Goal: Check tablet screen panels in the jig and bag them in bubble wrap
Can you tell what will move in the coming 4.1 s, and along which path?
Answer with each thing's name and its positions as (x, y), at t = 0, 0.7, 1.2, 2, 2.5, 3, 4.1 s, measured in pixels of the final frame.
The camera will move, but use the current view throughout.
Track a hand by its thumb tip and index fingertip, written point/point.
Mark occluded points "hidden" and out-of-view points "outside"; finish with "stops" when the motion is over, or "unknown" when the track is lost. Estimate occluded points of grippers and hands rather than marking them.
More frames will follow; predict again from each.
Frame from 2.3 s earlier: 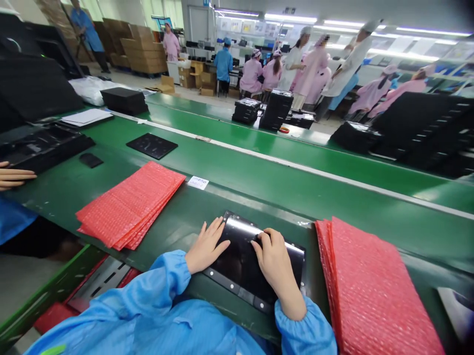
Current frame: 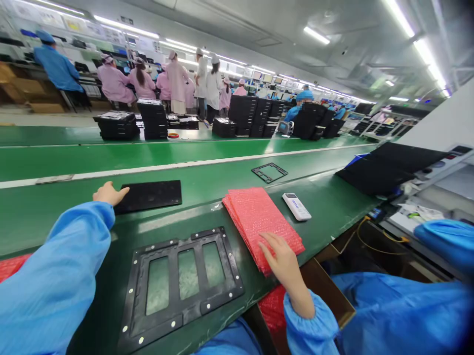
black tablet screen panel: (148, 232) (134, 201) stops
bunch of red bubble wrap bags: (261, 223) (249, 225) (249, 226) (235, 230) (158, 259) hidden outside
silver-backed tablet screen panel: hidden hidden hidden (268, 212) (213, 220) (194, 240) (184, 287)
right hand: (263, 243)/(259, 234) (257, 227)/(268, 211) (257, 219)/(264, 209) (262, 226)/(252, 215) (212, 247)/(210, 228) (209, 240)/(209, 223) (194, 278)/(178, 284)

